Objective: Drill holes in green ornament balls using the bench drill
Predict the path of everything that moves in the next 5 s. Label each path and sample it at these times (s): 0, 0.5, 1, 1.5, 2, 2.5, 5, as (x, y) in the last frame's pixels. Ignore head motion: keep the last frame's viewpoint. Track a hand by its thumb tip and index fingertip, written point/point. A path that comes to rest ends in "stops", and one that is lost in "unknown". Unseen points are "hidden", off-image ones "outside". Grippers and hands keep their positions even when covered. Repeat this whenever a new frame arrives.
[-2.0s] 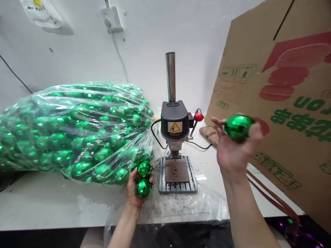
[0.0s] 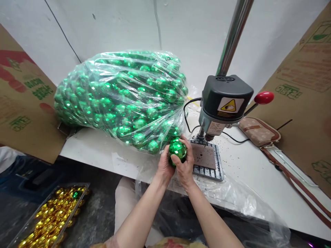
handful of green faceted ornament balls: (176, 153) (175, 154) (211, 170) (236, 181) (223, 181) (211, 175) (168, 123)
left hand: (169, 142)/(174, 142) (168, 142)/(175, 141) (168, 139)/(174, 140) (170, 139)/(175, 140) (170, 140)/(177, 139) (171, 140)/(179, 140) (154, 104)/(155, 119)
right hand: (171, 154)/(178, 140) (174, 151)/(176, 142) (241, 164)/(213, 157) (264, 202)/(231, 165) (213, 207)/(219, 170) (193, 182)/(208, 165) (159, 120)/(164, 120)

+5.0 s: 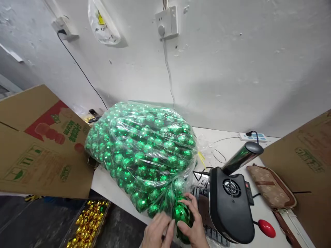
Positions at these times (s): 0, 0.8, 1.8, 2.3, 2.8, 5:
large clear plastic bag of green ornament balls: (142, 153) (142, 148) (144, 141) (142, 142) (143, 145) (144, 142)
handful of green faceted ornament balls: (184, 217) (176, 217) (183, 221) (191, 220) (192, 216) hidden
left hand: (173, 216)/(174, 225) (182, 197)/(186, 183) (189, 170)/(185, 175) (189, 181)/(183, 184) (184, 185)/(181, 189) (186, 193)/(183, 192)
right hand: (177, 218)/(179, 203) (169, 226)/(173, 201) (171, 237)/(178, 212) (192, 236)/(187, 205) (203, 213)/(192, 192) unknown

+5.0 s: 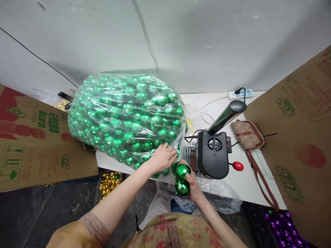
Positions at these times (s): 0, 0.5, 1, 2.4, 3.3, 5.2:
green faceted ornament ball: hidden hidden hidden (169, 154) (164, 160) (157, 154)
left hand: (176, 156)/(174, 156) (180, 152)/(181, 154) (181, 156)/(181, 159) (165, 155)/(165, 145) (163, 172)/(160, 149) (146, 146)/(159, 144)

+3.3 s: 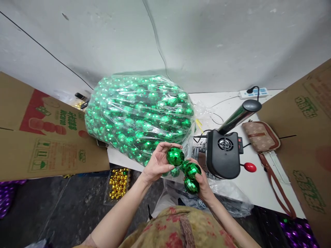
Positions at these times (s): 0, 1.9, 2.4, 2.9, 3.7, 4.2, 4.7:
green faceted ornament ball: (175, 156) (168, 151) (169, 151) (176, 151) (187, 150) (189, 152) hidden
left hand: (174, 167)/(171, 146) (157, 143)/(169, 142) (159, 143)/(172, 144) (171, 146)/(173, 144) (191, 151)/(188, 144) (192, 157)/(192, 147) (190, 159)/(188, 153)

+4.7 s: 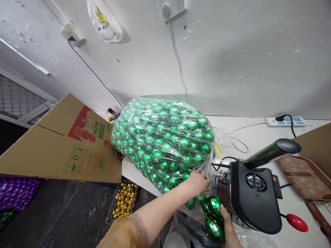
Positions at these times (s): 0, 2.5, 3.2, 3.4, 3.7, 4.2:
handful of green faceted ornament balls: (213, 217) (206, 173) (205, 176) (205, 175) (204, 172) hidden
left hand: (210, 189)/(208, 181) (198, 197)/(203, 193) (192, 200)/(200, 195) (193, 200)/(200, 194) (196, 204)/(203, 197) (193, 198)/(201, 196)
right hand: (218, 202)/(210, 200) (202, 169)/(211, 163) (207, 172)/(208, 166) (207, 169)/(207, 165) (204, 171)/(204, 164) (212, 174)/(209, 168)

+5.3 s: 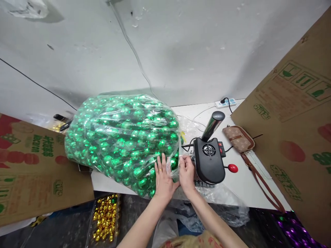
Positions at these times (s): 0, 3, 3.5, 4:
large clear plastic bag of green ornament balls: (124, 143) (123, 159) hidden hidden
left hand: (176, 174)/(170, 157) (232, 205)/(237, 195) unknown

